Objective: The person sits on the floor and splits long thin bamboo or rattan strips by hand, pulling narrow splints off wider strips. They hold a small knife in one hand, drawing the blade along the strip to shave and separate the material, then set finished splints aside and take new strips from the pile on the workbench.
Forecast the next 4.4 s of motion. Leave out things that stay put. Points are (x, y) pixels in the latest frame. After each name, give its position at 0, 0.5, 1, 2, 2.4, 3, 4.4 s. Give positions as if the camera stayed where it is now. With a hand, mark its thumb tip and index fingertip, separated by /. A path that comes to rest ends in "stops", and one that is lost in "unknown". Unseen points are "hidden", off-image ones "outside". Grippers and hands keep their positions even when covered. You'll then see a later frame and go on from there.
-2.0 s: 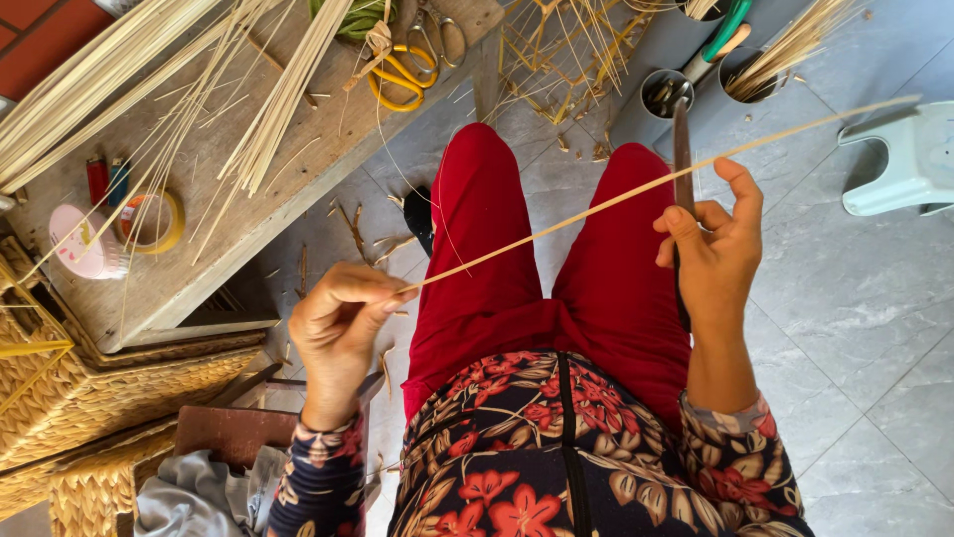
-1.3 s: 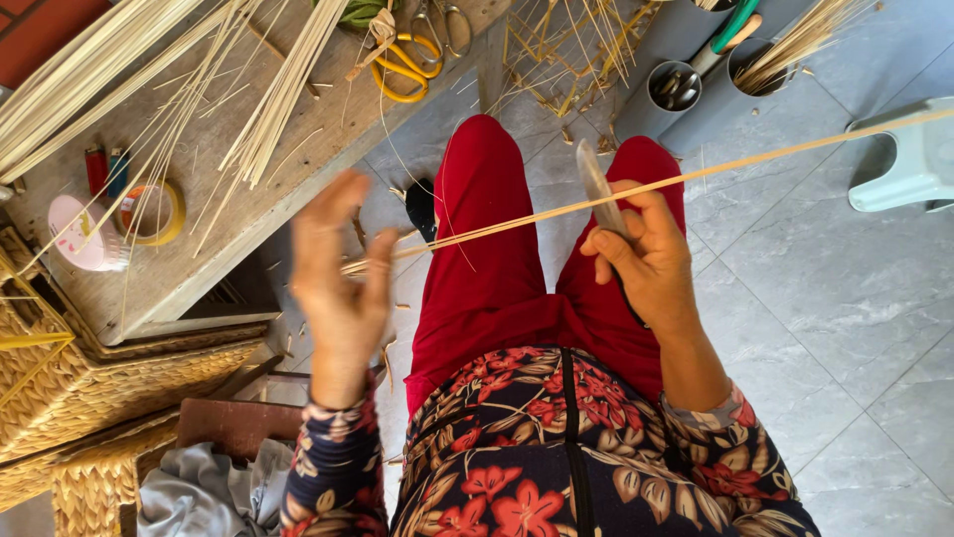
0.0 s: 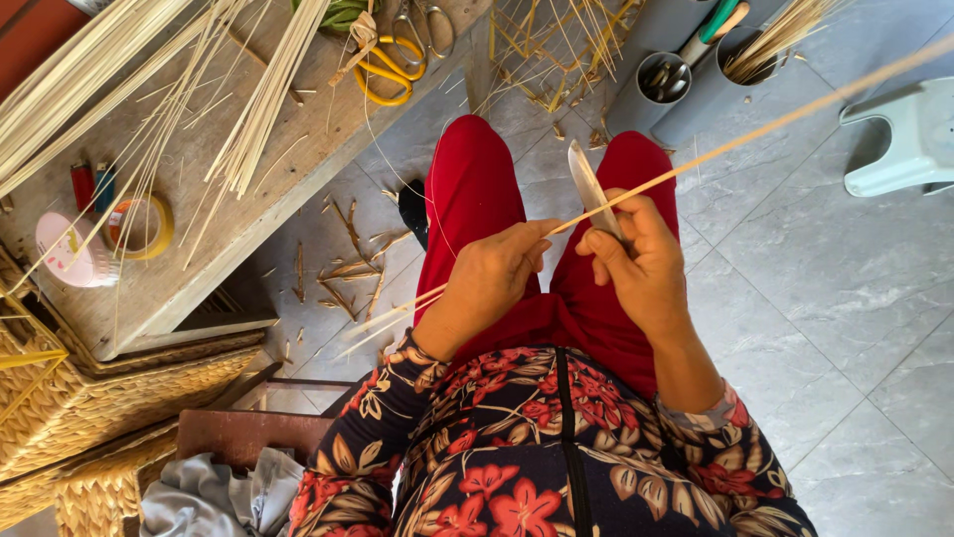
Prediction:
black-handled knife: (605, 224) (701, 213) (621, 225) (822, 214) (906, 227) (792, 267) (913, 289)
long bamboo strip: (626, 195) (610, 213) (598, 215) (611, 202) (605, 214) (454, 175) (667, 204)
left hand: (544, 249)/(555, 222) (437, 277)/(454, 266) (556, 241)/(563, 221) (422, 254)/(431, 238) (410, 249)/(421, 235) (442, 201)/(458, 185) (547, 229)/(562, 211)
right hand: (595, 234)/(601, 203) (683, 205)/(695, 180) (612, 232)/(617, 205) (815, 196)/(849, 164) (895, 214)/(935, 189) (816, 209)/(820, 195) outside/(951, 227)

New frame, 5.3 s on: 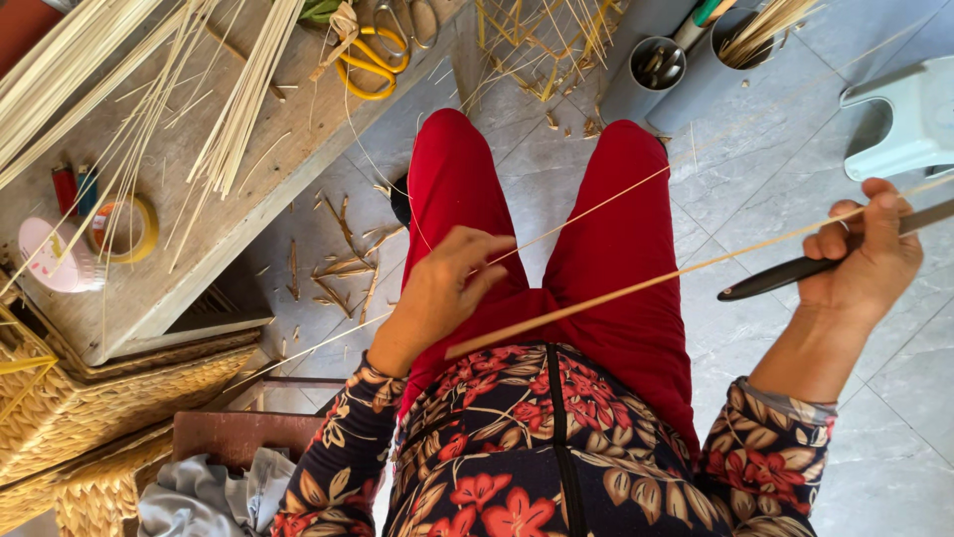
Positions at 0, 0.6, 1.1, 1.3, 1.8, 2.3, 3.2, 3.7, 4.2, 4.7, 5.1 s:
black-handled knife: (865, 243) (813, 218) (716, 231) (777, 219) (869, 246) (824, 237) (791, 227) (743, 220) (612, 261) (584, 290) (584, 291)
long bamboo strip: (701, 265) (685, 259) (700, 220) (692, 251) (698, 272) (691, 278) (642, 266) (557, 231) (609, 216) (632, 221) (630, 223)
thin bamboo splint: (484, 264) (424, 269) (579, 263) (556, 260) (293, 180) (284, 61) (290, 132) stops
left hand: (501, 276)/(506, 244) (423, 274)/(418, 266) (561, 269)/(569, 252) (512, 279)/(521, 264) (296, 219)/(305, 213) (282, 106)/(290, 103) (364, 208)/(363, 176) (386, 297)/(413, 250) (529, 222)/(503, 167) (562, 226)/(560, 177) (563, 230)/(564, 181)
right hand: (888, 195)/(875, 192) (806, 179)/(797, 181) (701, 205)/(678, 198) (774, 187)/(756, 197) (910, 211)/(887, 234) (850, 179)/(828, 176) (829, 178)/(795, 172) (758, 169)/(719, 172) (630, 247)/(577, 212) (594, 269)/(567, 195) (593, 268)/(564, 201)

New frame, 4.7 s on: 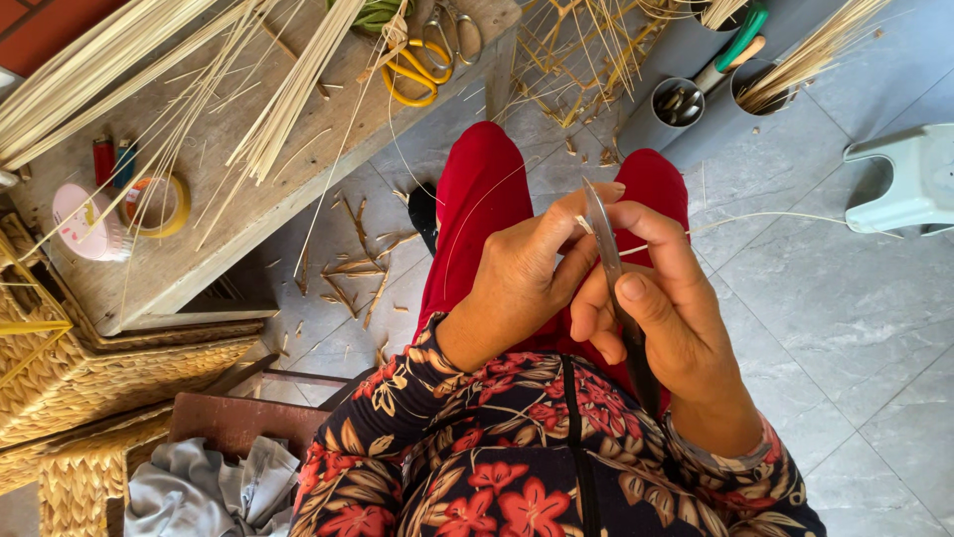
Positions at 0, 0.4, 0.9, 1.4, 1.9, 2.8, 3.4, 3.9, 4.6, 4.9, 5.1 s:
black-handled knife: (622, 295) (621, 296) (621, 296) (623, 291) (625, 290) (597, 250) (594, 265) (674, 239) (635, 250) (669, 245) (701, 241)
long bamboo strip: (671, 236) (670, 237) (669, 239) (670, 238) (670, 237) (694, 238) (658, 209) (644, 198) (665, 202) (672, 211) (653, 219)
left hand: (600, 237)/(606, 190) (601, 240)/(612, 193) (598, 242)/(612, 201) (601, 241)/(616, 200) (593, 238)/(614, 197) (588, 233)/(598, 194) (534, 245)/(526, 241) (359, 262)/(351, 258) (509, 302)/(521, 254) (459, 296)/(471, 280) (392, 293)/(411, 279)
right hand: (635, 275)/(610, 207) (633, 275)/(606, 213) (635, 277)/(608, 216) (631, 271)/(607, 217) (629, 261)/(603, 211) (603, 254)/(599, 214) (582, 270)/(605, 231) (669, 215)/(686, 177) (619, 246)/(635, 210) (657, 236)/(677, 204) (693, 226)/(716, 197)

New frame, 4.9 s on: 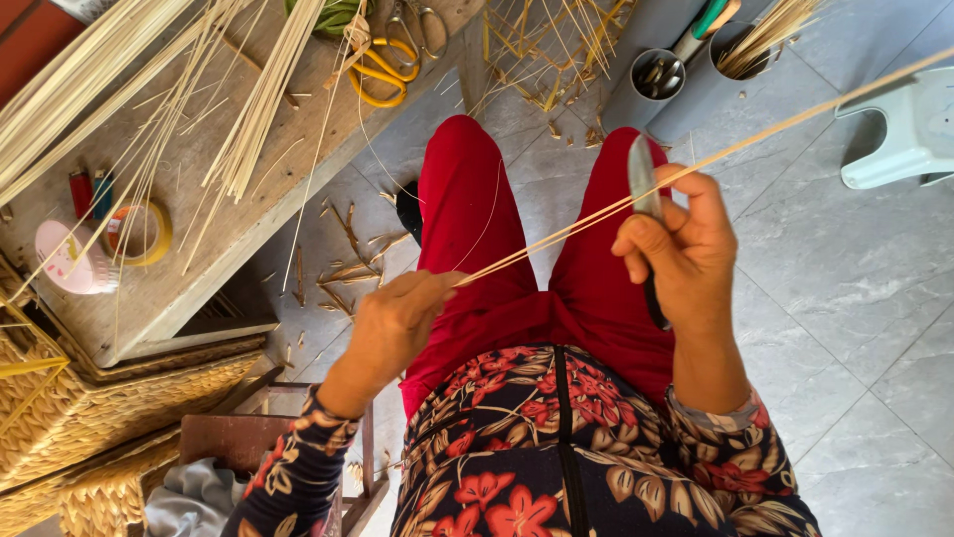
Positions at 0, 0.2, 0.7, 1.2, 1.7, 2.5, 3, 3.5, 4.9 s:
black-handled knife: (648, 227) (682, 220) (591, 257) (656, 240) (607, 251) (659, 243) (630, 251) (677, 237) (825, 224)
long bamboo strip: (648, 191) (631, 201) (618, 210) (633, 220) (626, 211) (637, 225) (624, 228) (632, 227) (632, 255)
left hand: (443, 296)/(453, 279) (377, 298)/(395, 282) (526, 280)/(541, 255) (467, 305)/(476, 319) (534, 270)/(553, 267) (490, 304)/(509, 300) (540, 278)/(552, 294) (465, 304)/(478, 321) (471, 319)/(479, 328)
right hand: (635, 218)/(654, 183) (671, 204)/(693, 173) (578, 261)/(587, 220) (644, 233)/(663, 197) (596, 255)/(605, 218) (646, 235)/(662, 203) (615, 250)/(623, 216) (665, 227)/(680, 199) (821, 202)/(839, 200)

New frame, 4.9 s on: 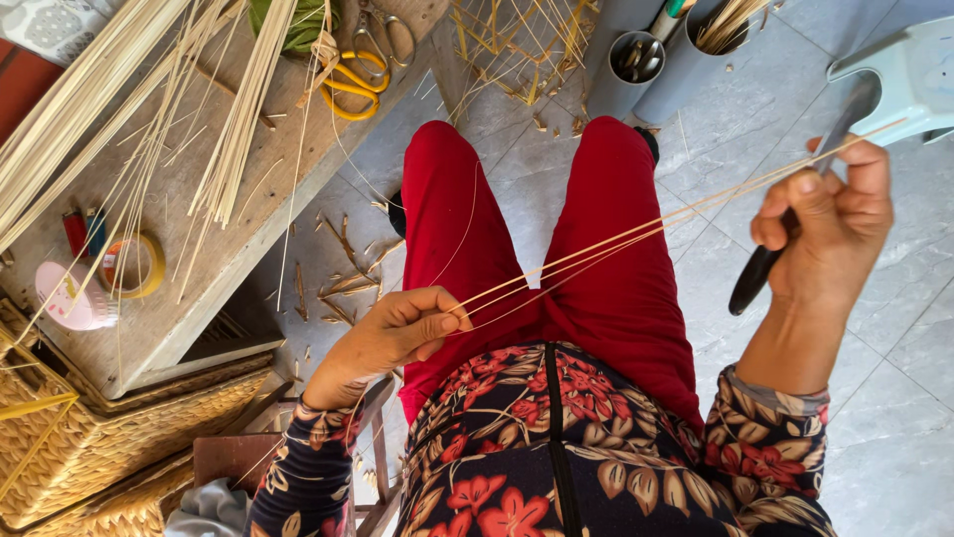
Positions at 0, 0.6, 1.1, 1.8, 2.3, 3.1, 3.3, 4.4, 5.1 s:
black-handled knife: (805, 194) (691, 225) (613, 235) (675, 226) (799, 213) (808, 214) (746, 216) (696, 207) (762, 209)
long bamboo strip: (611, 243) (481, 228) (521, 232) (509, 228) (485, 227) (486, 228) (498, 225) (573, 256) (608, 291)
thin bamboo splint: hidden hidden hidden hidden hidden hidden hidden (499, 278) (371, 268)
left hand: (455, 322)/(466, 331) (482, 243)/(497, 244) (525, 238)/(533, 241) (513, 245)/(517, 248) (486, 243)/(494, 246) (494, 237)/(511, 244) (509, 229)/(526, 231) (557, 276)/(570, 251) (350, 290)/(365, 278)
right hand: (799, 172)/(818, 168) (669, 194)/(652, 197) (574, 213)/(569, 214) (666, 191)/(658, 192) (866, 160)/(841, 178) (862, 153)/(839, 153) (743, 171)/(718, 170) (656, 169)/(649, 172) unknown

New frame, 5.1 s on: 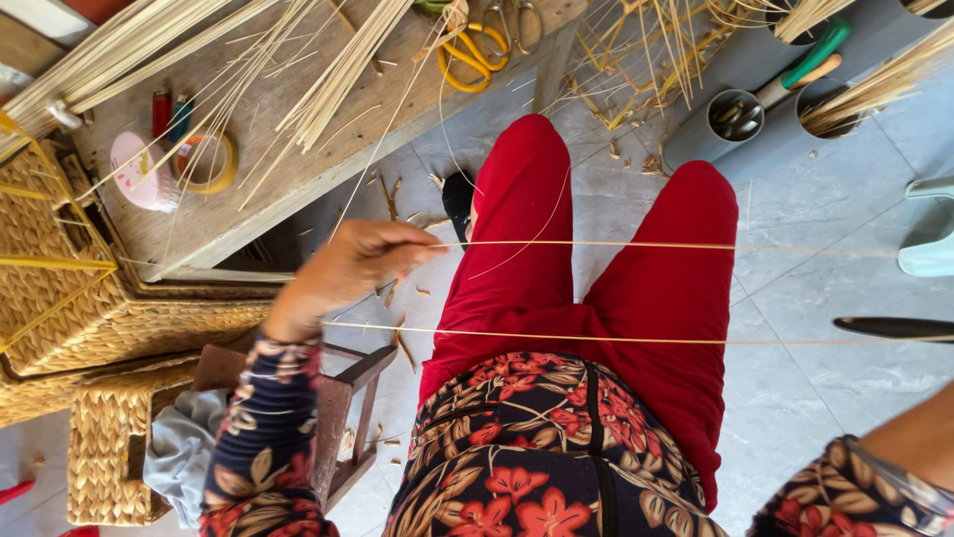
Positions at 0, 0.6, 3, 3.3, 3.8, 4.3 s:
black-handled knife: (839, 303) (874, 317) (920, 361) (706, 285) (914, 313) (705, 293)
long bamboo strip: (654, 333) (658, 359) (578, 165) (695, 224) (748, 276) (714, 214)
thin bamboo splint: (492, 243) (194, 35) (250, 177) stops
left hand: (427, 256)/(442, 249) (166, 0)/(182, 4) (515, 226)/(537, 213) (625, 266)/(647, 268) (528, 287)/(538, 279) (527, 249)/(536, 241)

